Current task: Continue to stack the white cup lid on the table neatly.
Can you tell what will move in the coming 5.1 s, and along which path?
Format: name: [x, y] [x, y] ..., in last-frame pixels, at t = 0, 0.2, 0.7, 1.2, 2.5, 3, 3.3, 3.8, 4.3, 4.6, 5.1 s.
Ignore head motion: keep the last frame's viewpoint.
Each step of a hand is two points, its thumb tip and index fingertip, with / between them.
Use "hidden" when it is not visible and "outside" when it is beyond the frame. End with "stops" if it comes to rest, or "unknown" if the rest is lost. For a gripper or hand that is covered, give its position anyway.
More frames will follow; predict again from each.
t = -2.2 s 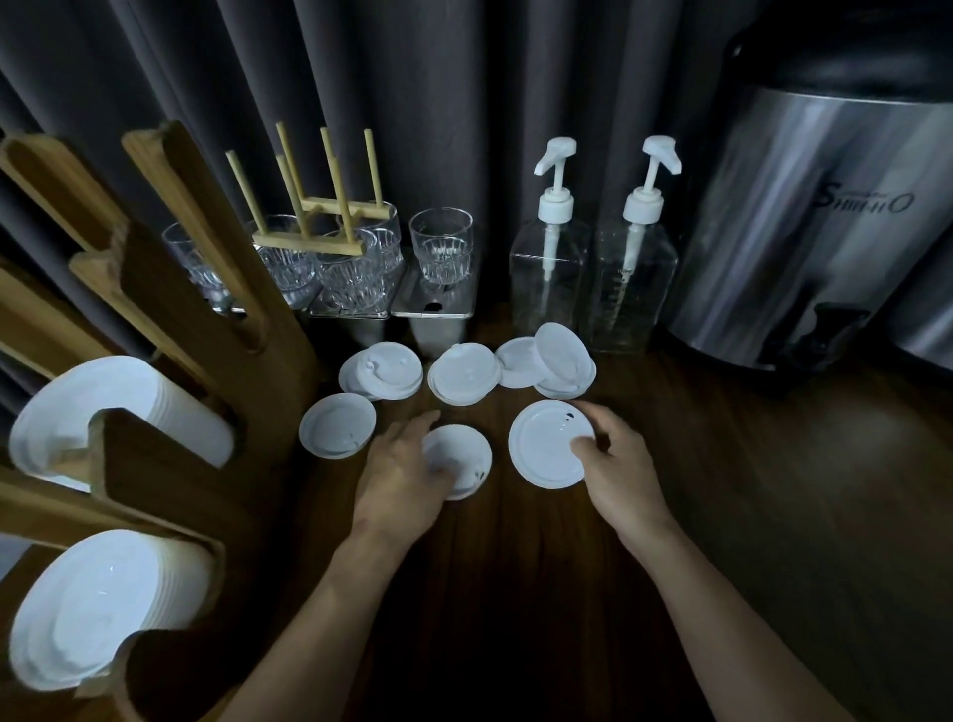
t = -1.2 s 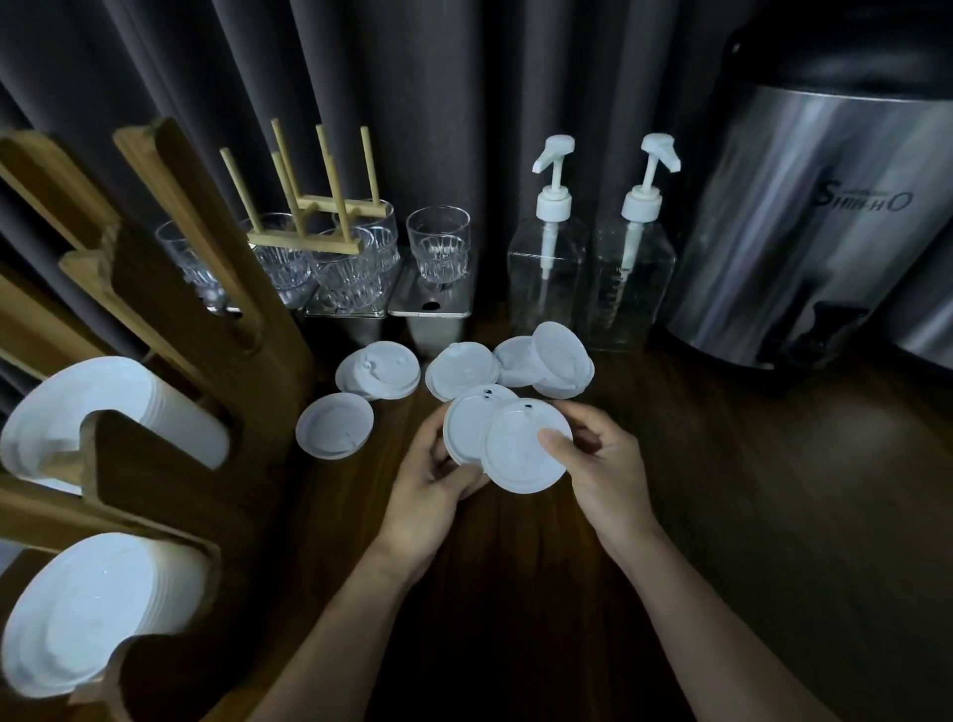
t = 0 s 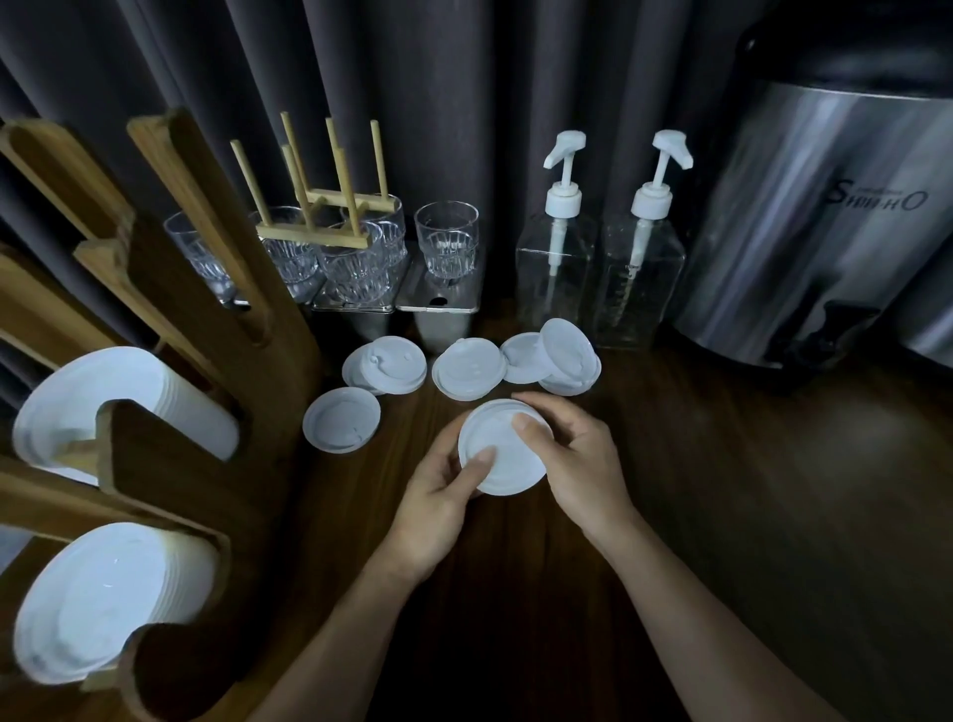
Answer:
white cup lid: [505, 447] [499, 451] [498, 453] [511, 452] [498, 433] [485, 436] [483, 433] [480, 436] hidden hidden hidden
white cup lid: [569, 350] [569, 350] [569, 350] [569, 350] [556, 353] [520, 430] [512, 441] [518, 439] [516, 427] [506, 439] [505, 444]
left hand: [488, 448]/[489, 415] [474, 431]/[489, 420] [479, 441]/[472, 427] [480, 443]/[488, 418] [464, 427]/[466, 403] [459, 427]/[467, 402] [457, 429]/[464, 403] [459, 434]/[463, 406] [471, 441]/[465, 408] [471, 440]/[468, 409] [461, 433]/[469, 413]
right hand: [520, 419]/[514, 394] [515, 423]/[511, 401] [511, 420]/[499, 395] [517, 420]/[511, 395] [576, 390]/[570, 374] [537, 415]/[537, 408] [527, 418]/[541, 391] [533, 409]/[538, 405] [545, 404]/[566, 428] [532, 419]/[540, 406] [521, 414]/[514, 401]

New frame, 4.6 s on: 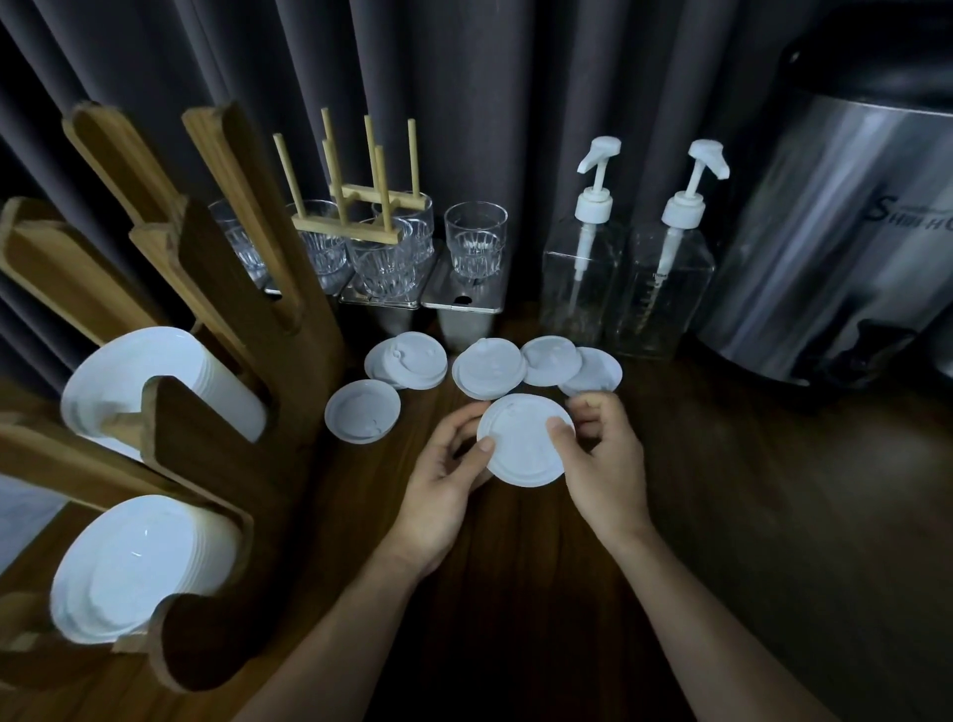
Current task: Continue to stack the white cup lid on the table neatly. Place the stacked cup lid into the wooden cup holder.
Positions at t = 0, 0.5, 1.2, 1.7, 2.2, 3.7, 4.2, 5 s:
white cup lid: [526, 439] [524, 444] [508, 479] [364, 561] [25, 612] [87, 562] [107, 558] [96, 554]
left hand: [490, 439]/[488, 408] [480, 431]/[489, 412] [456, 471]/[475, 442] [294, 539]/[331, 487] outside/[12, 521] [44, 521]/[72, 513] [55, 516]/[90, 505] [86, 517]/[119, 487]
right hand: [552, 421]/[560, 410] [541, 416]/[534, 403] [527, 448]/[527, 422] [405, 525]/[422, 465] [129, 561]/[168, 514] [151, 515]/[159, 539] [158, 513]/[179, 514] [251, 486]/[245, 480]

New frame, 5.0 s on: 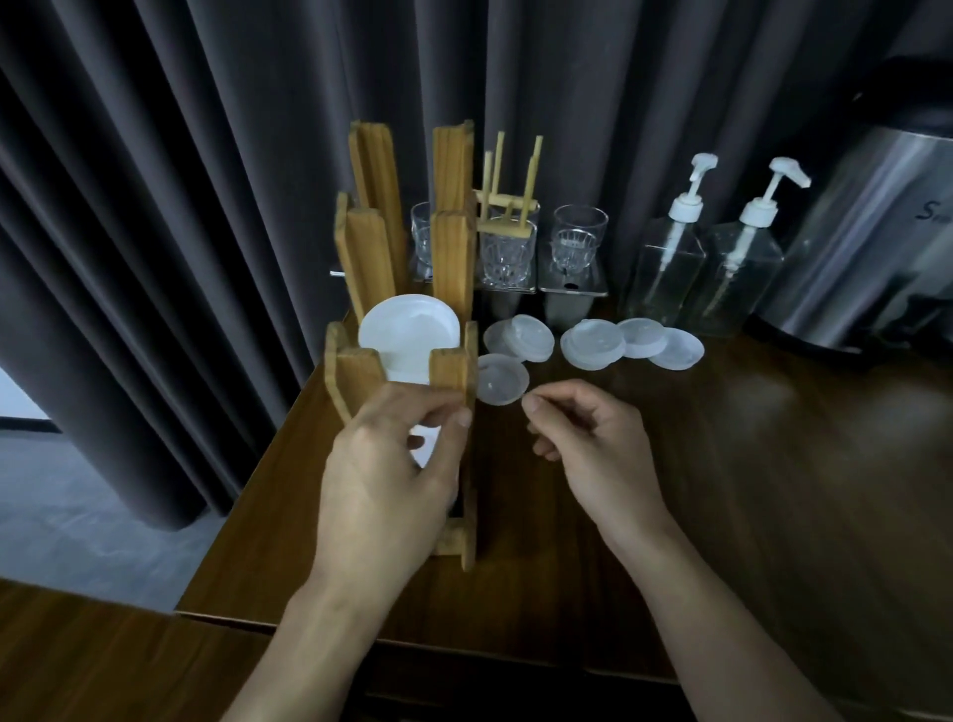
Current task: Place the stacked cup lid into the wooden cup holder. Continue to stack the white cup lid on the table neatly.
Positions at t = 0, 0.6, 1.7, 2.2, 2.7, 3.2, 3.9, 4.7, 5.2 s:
white cup lid: [500, 380] [500, 380] [609, 373] [625, 367] [628, 367] [653, 357] [634, 335] [657, 353] [661, 353]
white cup lid: [530, 338] [530, 338] [530, 338] [535, 337] [529, 335] [632, 348] [612, 343] [640, 348] [635, 345]
left hand: [462, 412]/[470, 395] [593, 390]/[580, 370] [597, 408]/[602, 396] [546, 347]/[523, 326] [540, 345]/[517, 321] [640, 363]/[628, 334] [652, 358]/[606, 329] [650, 359]/[642, 369] [635, 351]/[637, 375]
right hand: [531, 403]/[524, 400] [625, 381]/[622, 378] [617, 379]/[619, 356] [636, 370]/[639, 350] [637, 371]/[641, 349] [652, 361]/[652, 349] [638, 370]/[642, 343] [635, 375]/[633, 370] [629, 384]/[655, 360]

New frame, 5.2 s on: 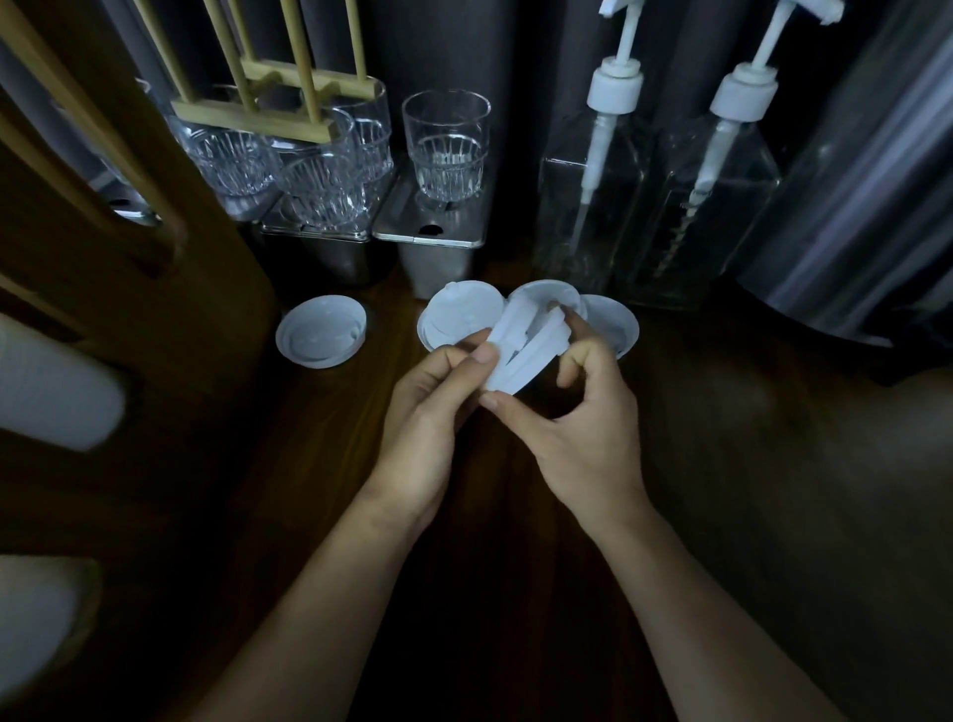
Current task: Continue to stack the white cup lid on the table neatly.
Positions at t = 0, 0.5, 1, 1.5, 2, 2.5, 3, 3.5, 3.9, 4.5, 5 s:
white cup lid: [538, 353] [517, 358] [517, 362] [545, 367] [517, 395] [501, 373] [516, 361] [547, 345] [555, 350] [535, 354] [551, 362]
white cup lid: [511, 332] [496, 351] [496, 356] [529, 373] hidden hidden hidden hidden hidden hidden hidden
white cup lid: [322, 330] [322, 330] [322, 330] [322, 330] [322, 330] [322, 330] [342, 343] [475, 327] [500, 349] [512, 352] [530, 361]
left hand: [487, 351]/[503, 386] [469, 349]/[494, 357] [472, 351]/[504, 368] [489, 358]/[509, 358] [493, 373]/[496, 346] [407, 340]/[399, 332] [364, 379]/[372, 344] [469, 357]/[472, 334] [494, 367]/[489, 364] [504, 371]/[501, 372] [512, 382]/[520, 351]
right hand: [485, 402]/[539, 360] [476, 405]/[534, 303] [477, 416]/[528, 305] [507, 379]/[528, 314] [536, 361]/[537, 341] [533, 368]/[536, 353] [536, 367]/[547, 341] [553, 362]/[577, 351] [514, 375]/[547, 336] [484, 406]/[544, 323] [519, 373]/[535, 325]

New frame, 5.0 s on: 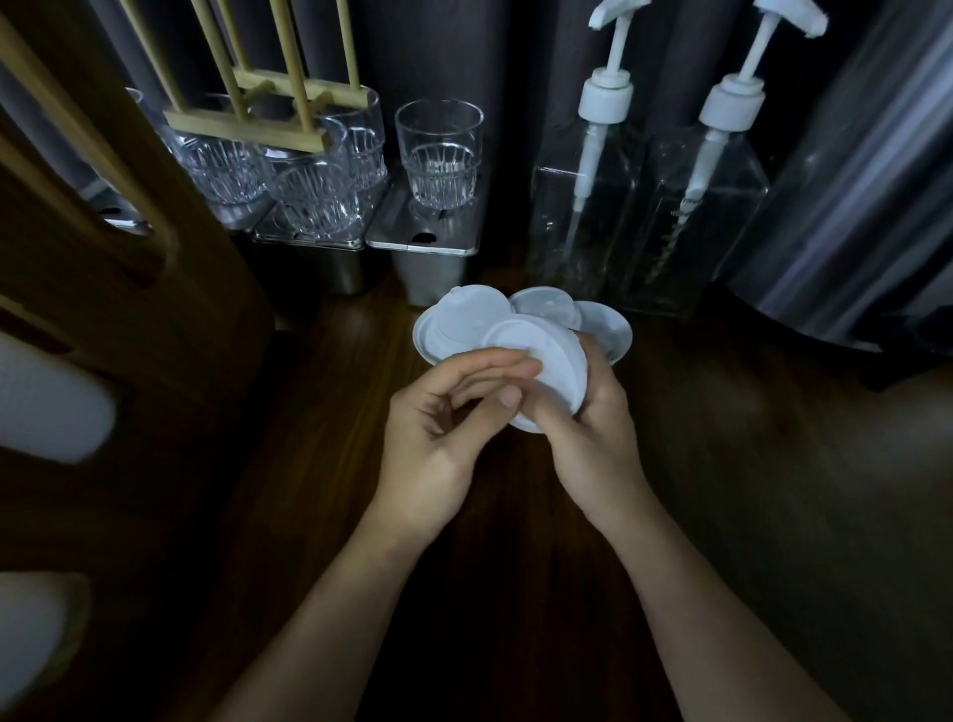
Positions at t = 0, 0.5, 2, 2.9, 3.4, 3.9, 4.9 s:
white cup lid: [545, 369] [502, 378] [419, 332] hidden hidden hidden hidden
white cup lid: [471, 316] [471, 316] [497, 290] [483, 335] [484, 352] [475, 367] [406, 350]
left hand: [506, 390]/[515, 359] [477, 383]/[475, 341] [406, 351]/[386, 298] [478, 368]/[454, 311] [449, 348]/[459, 319] [447, 363]/[451, 330] [388, 350]/[385, 322]
right hand: [513, 380]/[529, 332] [503, 374]/[516, 333] [543, 329]/[558, 298] [528, 362]/[532, 313] [521, 327]/[528, 312] [504, 348]/[511, 327] [517, 358]/[528, 312]

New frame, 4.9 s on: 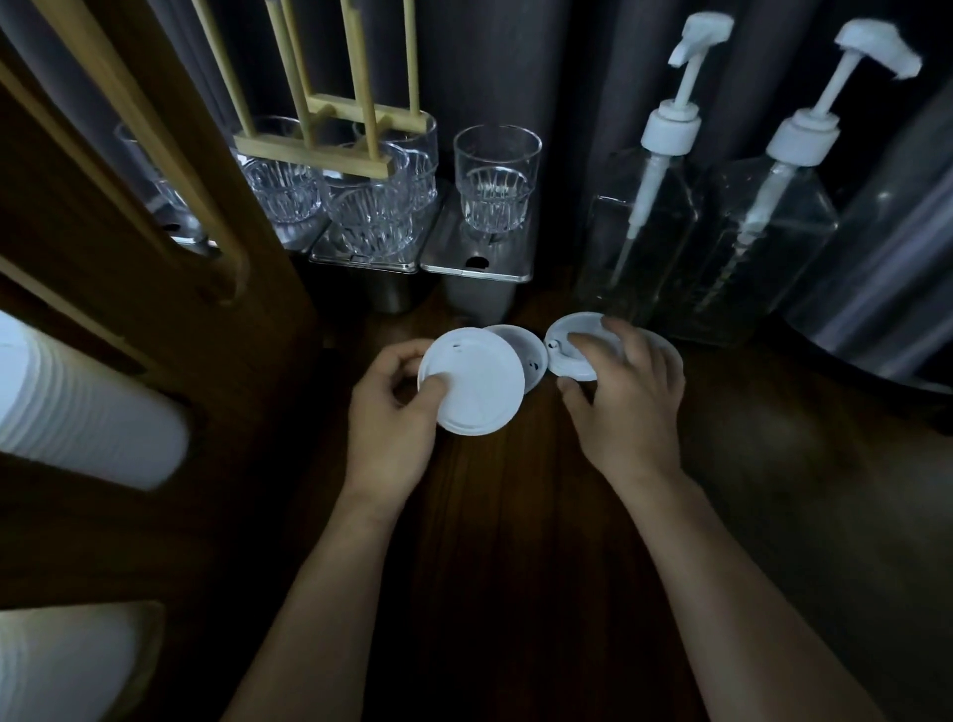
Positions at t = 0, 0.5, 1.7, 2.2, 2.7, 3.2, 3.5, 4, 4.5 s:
white cup lid: [584, 345] [589, 328] [556, 384] [539, 398] [424, 353] [437, 350] [457, 356] hidden hidden
white cup lid: [517, 354] [517, 354] [517, 354] [517, 354] [511, 356] [540, 347] [532, 344] [532, 361] [526, 370]
left hand: [442, 375]/[442, 348] [452, 375]/[449, 340] [491, 373]/[512, 328] [506, 395]/[522, 345] [381, 338]/[394, 307] [379, 331]/[397, 302] [408, 332]/[427, 306] [465, 373]/[468, 328] [479, 406]/[488, 330]
right hand: [565, 384]/[577, 338] [598, 354]/[607, 321] [562, 368]/[583, 333] [549, 377]/[551, 326] [540, 397]/[529, 350] [539, 386]/[550, 378] [526, 393]/[543, 385] [500, 413]/[547, 338] [494, 427]/[541, 319]

